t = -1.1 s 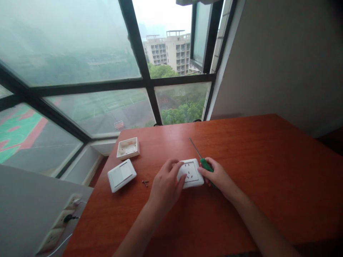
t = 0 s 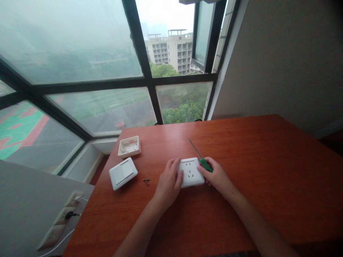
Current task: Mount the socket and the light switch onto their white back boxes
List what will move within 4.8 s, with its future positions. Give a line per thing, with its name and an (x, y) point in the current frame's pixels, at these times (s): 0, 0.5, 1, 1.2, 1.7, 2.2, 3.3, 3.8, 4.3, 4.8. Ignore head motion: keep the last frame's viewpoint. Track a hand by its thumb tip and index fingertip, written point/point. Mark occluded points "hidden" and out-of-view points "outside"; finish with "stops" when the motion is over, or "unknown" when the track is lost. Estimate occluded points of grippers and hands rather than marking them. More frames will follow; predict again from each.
green-handled screwdriver: (203, 162) (207, 163) (217, 164) (232, 157) (252, 149) (260, 146) (194, 159) (201, 158) stops
white socket with back box: (191, 172) (190, 172) (202, 170) (215, 162) (235, 151) (240, 150) stops
white socket cover frame: (190, 172) (190, 172) (202, 170) (215, 162) (235, 151) (240, 149) stops
white switch back box: (129, 147) (129, 147) (129, 147) (129, 147) (129, 147) (129, 147) (141, 141) (187, 168) (191, 173) (192, 171)
left hand: (182, 171)/(182, 159) (179, 170)/(177, 161) (196, 175)/(194, 166) (209, 168)/(206, 159) (231, 154)/(224, 148) (232, 163)/(229, 149) (134, 144)/(134, 145) (177, 169)/(177, 161) (184, 174)/(182, 164) (146, 170)/(143, 156)
right hand: (198, 167)/(200, 167) (201, 168)/(203, 169) (211, 168)/(210, 164) (225, 161)/(224, 157) (244, 151)/(244, 150) (251, 148)/(251, 148) (192, 163)/(191, 165) (197, 162)/(196, 157) (199, 164)/(198, 159) (200, 162)/(198, 158)

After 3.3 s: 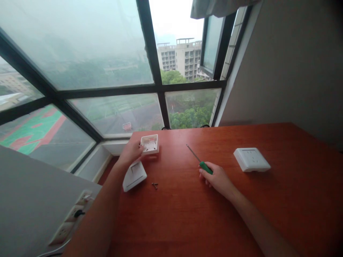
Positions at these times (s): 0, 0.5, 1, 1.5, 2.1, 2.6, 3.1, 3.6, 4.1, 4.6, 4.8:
green-handled screwdriver: (203, 165) (210, 164) (210, 167) (210, 165) (210, 159) (210, 159) (227, 209) (228, 231) (226, 232) (230, 235) (231, 230)
white switch back box: (150, 144) (195, 174) (200, 179) (201, 178) (200, 170) stops
light switch body: (135, 176) (135, 176) (135, 176) (135, 176) (136, 176) (161, 183) (186, 193) (186, 193) (188, 193) (184, 194) (184, 194)
white switch cover frame: (135, 176) (135, 176) (135, 176) (135, 176) (136, 176) (161, 183) (186, 193) (186, 193) (188, 192) (175, 180) (168, 173)
left hand: (143, 146)/(144, 148) (185, 175)/(185, 166) (192, 180)/(190, 170) (155, 174)/(153, 159) (139, 184)/(141, 163) (162, 193)/(164, 168) (189, 207)/(186, 178) (188, 206)/(186, 178) (190, 205)/(188, 178) (177, 193)/(174, 167) (171, 184)/(168, 161)
right hand: (200, 170)/(200, 171) (206, 169)/(205, 163) (207, 171)/(206, 166) (209, 169)/(206, 164) (208, 162)/(207, 158) (209, 163)/(207, 160) (230, 217)/(223, 205) (234, 244)/(225, 225) (231, 244)/(222, 226) (234, 242)/(225, 232) (235, 240)/(228, 229)

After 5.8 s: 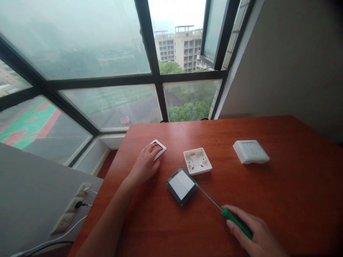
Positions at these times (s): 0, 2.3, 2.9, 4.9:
green-handled screwdriver: (225, 212) hidden (221, 182) (207, 188)
white switch rocker: (185, 182) (186, 186) (187, 186) (170, 155)
left hand: (157, 159)/(165, 150) (191, 200)/(189, 175) (189, 199)/(188, 175) (182, 203)/(183, 176)

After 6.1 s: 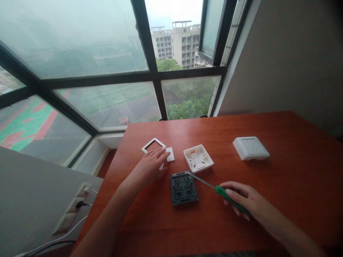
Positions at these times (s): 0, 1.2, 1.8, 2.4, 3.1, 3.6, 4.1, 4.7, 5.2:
green-handled screwdriver: (220, 191) (209, 164) (210, 165) (211, 166) (211, 167) (211, 167) (213, 166) stops
white switch back box: (198, 158) (198, 164) (199, 176) (200, 175) (201, 176) (201, 176) (200, 177) stops
light switch body: (183, 188) (184, 174) (196, 169) (197, 169) (198, 169) (199, 168) stops
left hand: (163, 166)/(171, 154) (183, 188)/(185, 162) (196, 184)/(195, 158) (196, 183)/(196, 161) (195, 180)/(196, 162) (194, 181)/(196, 161) (156, 173)/(157, 165) (156, 176)/(159, 176) (157, 179)/(163, 178)
right hand: (224, 190)/(218, 190) (205, 168)/(203, 167) (206, 170)/(204, 173) (206, 170)/(202, 169) (206, 171)/(203, 168) (206, 171)/(203, 168) (207, 169)/(204, 168) stops

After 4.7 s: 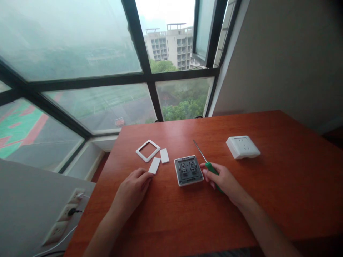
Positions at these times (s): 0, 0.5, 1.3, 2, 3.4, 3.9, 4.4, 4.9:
green-handled screwdriver: (208, 165) (209, 165) (210, 165) (212, 164) (219, 162) (233, 154) (222, 151) (224, 149)
small metal screw: hidden hidden (180, 171) (191, 161) (191, 162) (192, 161) (193, 164) (196, 165)
left hand: (150, 179)/(154, 178) (152, 181)/(158, 180) (178, 175)/(184, 173) (189, 165)/(193, 164) (189, 165)/(192, 164) (190, 165)/(192, 163) (189, 166)/(194, 164) (196, 165)/(199, 164)
right hand: (202, 170)/(200, 169) (203, 169)/(200, 169) (202, 169)/(202, 171) (210, 172)/(210, 166) (226, 173)/(217, 158) (246, 155)/(246, 143) (232, 148)/(233, 140) (232, 141)/(234, 136)

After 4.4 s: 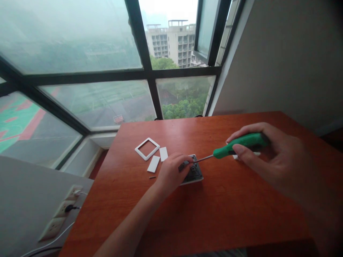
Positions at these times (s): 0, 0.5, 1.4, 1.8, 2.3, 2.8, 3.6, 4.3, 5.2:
green-handled screwdriver: (224, 151) (226, 148) (214, 144) (212, 144) (210, 145) (207, 146) (206, 148) (202, 152) (204, 152)
left hand: (189, 165)/(193, 163) (196, 165)/(199, 163) (195, 165)/(198, 165) (195, 165)/(197, 166) (195, 166)/(197, 167) (190, 164)/(193, 164) (193, 183)/(192, 157) stops
right hand: (234, 148)/(236, 140) (234, 141)/(237, 136) (213, 138)/(217, 135) (211, 139)/(214, 135) (209, 140)/(211, 136) (204, 143)/(207, 137) (208, 141)/(203, 134) (198, 146)/(204, 142) (199, 141)/(206, 134)

